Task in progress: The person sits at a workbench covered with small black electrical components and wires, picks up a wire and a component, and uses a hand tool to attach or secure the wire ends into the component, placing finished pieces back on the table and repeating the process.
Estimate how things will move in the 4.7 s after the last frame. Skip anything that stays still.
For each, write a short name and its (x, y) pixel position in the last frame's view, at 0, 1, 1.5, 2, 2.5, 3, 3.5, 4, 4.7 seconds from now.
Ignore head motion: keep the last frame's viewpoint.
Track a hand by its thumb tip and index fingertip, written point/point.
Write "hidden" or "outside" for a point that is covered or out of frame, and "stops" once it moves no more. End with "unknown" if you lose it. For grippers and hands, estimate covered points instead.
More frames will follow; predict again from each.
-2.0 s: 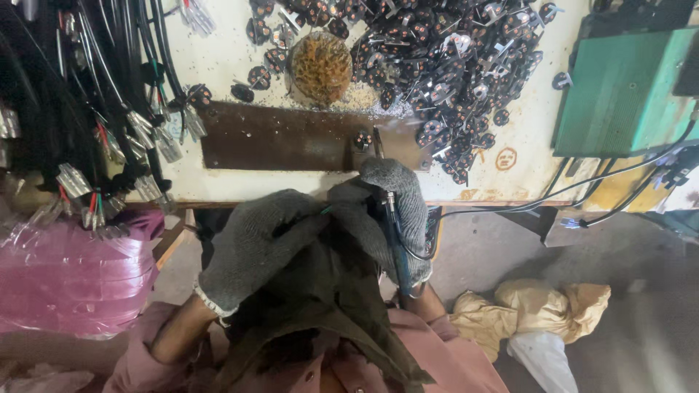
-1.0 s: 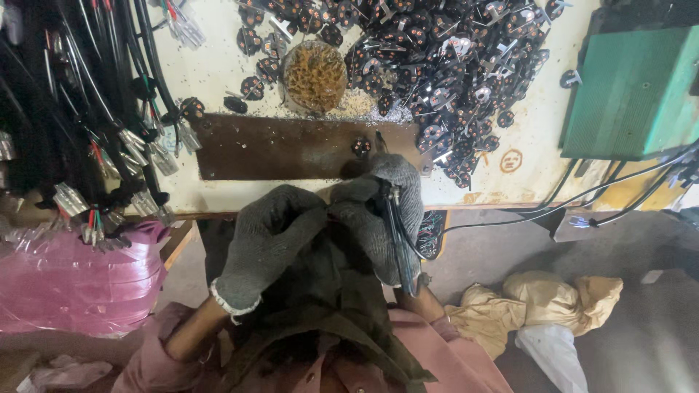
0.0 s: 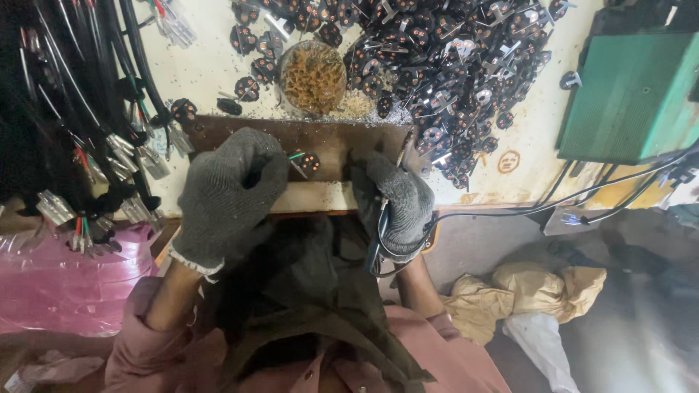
soldering iron with blue handle: (386, 204) (365, 198) (383, 224) (370, 226) (374, 222) (377, 221) (377, 218) (374, 222) (398, 212)
black cable with red and green wires: (286, 162) (297, 177) (301, 184) (206, 226) (204, 228) (203, 229) (205, 229) (205, 231) (201, 225)
round black connector with metal tab: (309, 163) (322, 159) (327, 157) (327, 157) (327, 157) (327, 157) (327, 157) (327, 157) (326, 169)
left hand: (282, 162)/(274, 158) (312, 171)/(303, 164) (319, 178)/(310, 170) (323, 180)/(315, 171) (326, 180)/(320, 160) (322, 179)/(318, 159) (324, 183)/(321, 159) (324, 184)/(319, 158) (319, 189)/(318, 169)
right hand: (355, 170)/(364, 162) (322, 189)/(354, 159) (365, 215)/(368, 197) (348, 225)/(353, 208) (357, 218)/(358, 202) (363, 213)/(361, 197) (349, 207)/(354, 199) (362, 210)/(363, 201) (387, 204)/(386, 195)

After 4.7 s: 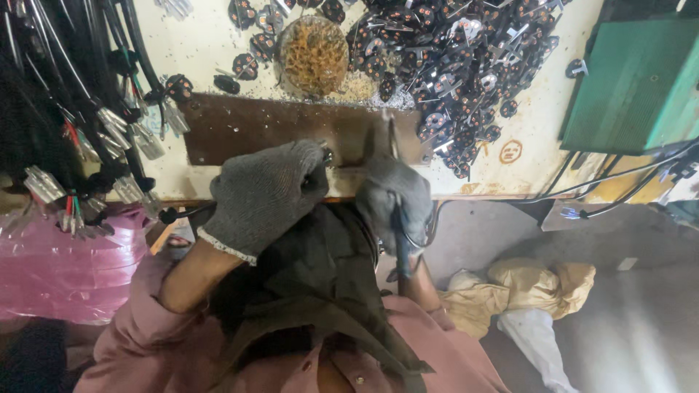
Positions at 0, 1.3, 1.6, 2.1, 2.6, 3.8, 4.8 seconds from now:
soldering iron with blue handle: (398, 202) (347, 221) (346, 218) (379, 195) (402, 208) (368, 196) (380, 225)
black cable with red and green wires: (197, 209) (280, 178) (286, 188) (305, 168) (282, 142) (316, 164) (311, 168)
round black connector with metal tab: (325, 155) (290, 155) (297, 165) (307, 142) (286, 107) (325, 152) (329, 151)
left hand: (318, 175)/(317, 155) (278, 191)/(271, 170) (275, 208)/(281, 193) (298, 186)/(295, 177) (296, 156)/(281, 145) (313, 174)/(313, 158) (318, 161)/(316, 154)
right hand: (387, 194)/(385, 185) (309, 205)/(327, 188) (312, 217)/(325, 190) (338, 184)/(357, 156) (352, 178)/(371, 189) (343, 179)/(340, 153) (359, 199)/(369, 176)

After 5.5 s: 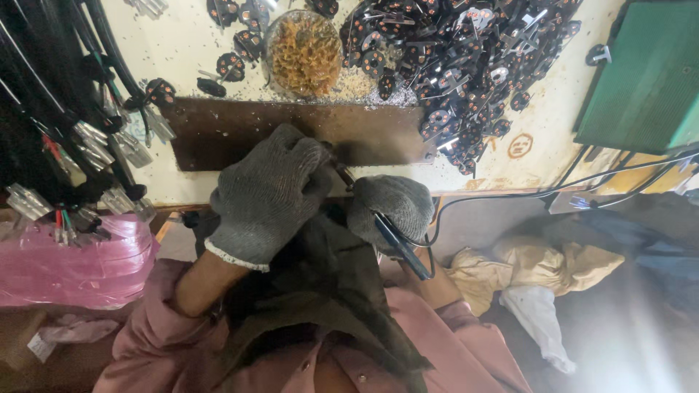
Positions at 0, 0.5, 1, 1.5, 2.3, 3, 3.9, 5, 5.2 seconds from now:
soldering iron with blue handle: (378, 217) (381, 208) (378, 214) (367, 221) (373, 214) (402, 211) (422, 186) (405, 193) (404, 187)
black cable with red and green wires: (201, 218) (195, 219) (197, 219) (198, 219) (199, 221) (197, 220) (261, 171) (186, 214) (197, 214)
round black connector with metal tab: (325, 148) (327, 145) (326, 147) (326, 149) (327, 147) (327, 148) (288, 146) (321, 152) (333, 155)
left hand: (322, 173)/(320, 154) (322, 165)/(318, 148) (322, 168)/(317, 150) (324, 174)/(318, 157) (319, 165)/(316, 153) (323, 168)/(316, 154) (278, 155)/(274, 156) (309, 159)/(304, 162) (326, 170)/(318, 167)
right hand: (357, 208)/(362, 187) (360, 205)/(365, 184) (361, 210)/(365, 190) (348, 206)/(348, 196) (353, 203)/(355, 190) (381, 186)/(381, 178) (390, 143)/(391, 127) (388, 167)/(388, 141) (373, 163)/(372, 144)

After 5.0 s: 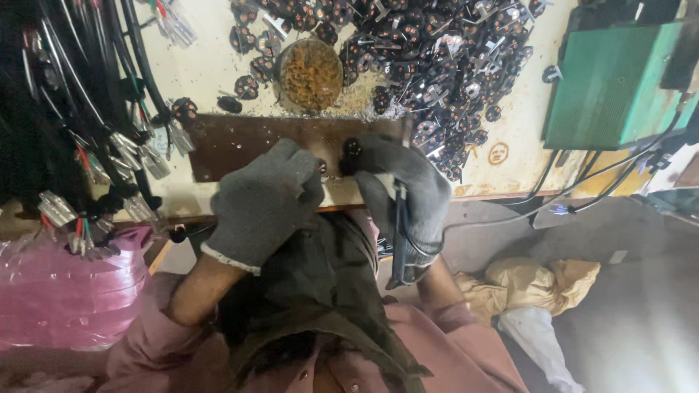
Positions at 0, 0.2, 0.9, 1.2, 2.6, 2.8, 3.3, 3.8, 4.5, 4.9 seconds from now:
soldering iron with blue handle: (400, 199) (397, 198) (406, 181) (400, 181) (379, 213) (381, 209) (384, 208) (387, 207) (388, 196) (391, 215)
black cable with red and green wires: (197, 227) (206, 228) outside hidden hidden hidden hidden hidden hidden hidden
round black connector with metal tab: (352, 147) (351, 149) (351, 149) (351, 149) (351, 149) (351, 149) (351, 149) (351, 149) (344, 155) (322, 156)
black cable with red and green wires: hidden hidden hidden hidden (314, 192) (324, 200) (317, 204) (326, 201) (282, 158) (293, 179)
left hand: (311, 174)/(305, 176) (325, 184)/(318, 182) (390, 113)/(417, 52) (171, 114)/(114, 62) (303, 211)/(303, 195) (307, 221)/(309, 200) (300, 219)/(303, 204) (316, 212)/(316, 204) (285, 156)/(272, 151) (307, 181)/(305, 166)
right hand: (382, 176)/(381, 153) (367, 178)/(366, 160) (382, 157)/(394, 146) (372, 154)/(380, 148) (358, 200)/(353, 183) (326, 218)/(331, 196) (326, 214)/(363, 175) (333, 199)/(348, 181) (360, 172)/(370, 133) (353, 196)/(361, 191)

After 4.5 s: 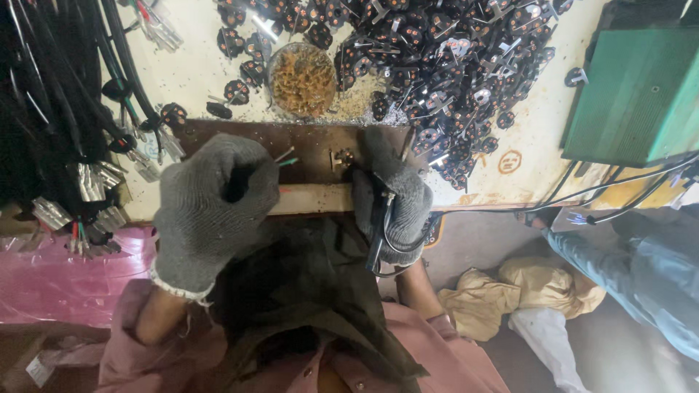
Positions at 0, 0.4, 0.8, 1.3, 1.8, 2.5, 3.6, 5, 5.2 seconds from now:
soldering iron with blue handle: (389, 202) (395, 217) (378, 226) (364, 228) (368, 225) (363, 230) (402, 214) (391, 192) (389, 198)
round black connector with metal tab: (344, 158) (321, 159) (321, 159) (321, 159) (321, 159) (321, 159) (325, 168) (312, 149) (305, 150)
black cable with red and green wires: (275, 164) (291, 182) (302, 176) (197, 231) (197, 230) (196, 231) (198, 229) (320, 174) (301, 180)
left hand: (278, 162)/(266, 156) (305, 184)/(303, 169) (309, 181)/(306, 163) (317, 182)/(310, 170) (315, 181)/(315, 160) (314, 183)/(310, 170) (319, 183)/(315, 176) stops
right hand: (362, 175)/(372, 137) (358, 196)/(365, 192) (361, 213)/(363, 205) (343, 216)/(352, 208) (350, 221)/(350, 205) (341, 211)/(347, 208) (368, 192)/(377, 186) (340, 182)/(343, 177) (336, 181)/(350, 172)

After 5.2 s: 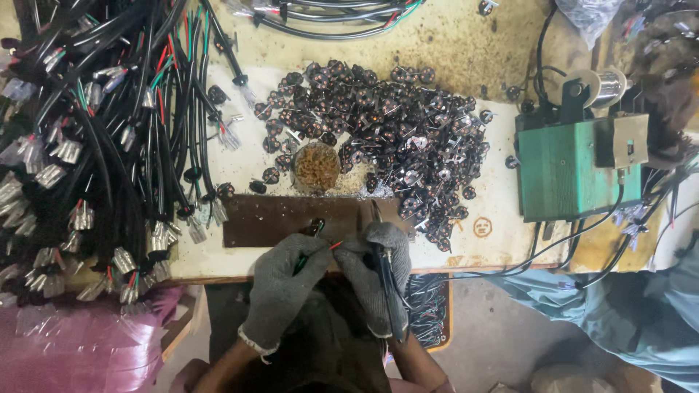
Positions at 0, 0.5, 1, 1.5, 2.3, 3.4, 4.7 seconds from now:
soldering iron with blue handle: (386, 265) (381, 273) (361, 267) (362, 269) (378, 294) (371, 290) (410, 270)
round black connector with metal tab: (316, 225) (288, 159) (329, 240) stops
black cable with red and green wires: (311, 251) (296, 195) (320, 260) (327, 244) stops
left hand: (324, 254)/(323, 250) (311, 190)/(305, 184) (325, 270)/(323, 262) (322, 254)/(321, 240) (320, 236)/(317, 235) (321, 246)/(318, 240) (321, 245)/(320, 238)
right hand: (340, 252)/(351, 244) (349, 245)/(357, 239) (334, 265)/(341, 236) (333, 263)/(341, 237) (354, 270)/(357, 255) (352, 280)/(356, 266) (375, 263)/(386, 245)

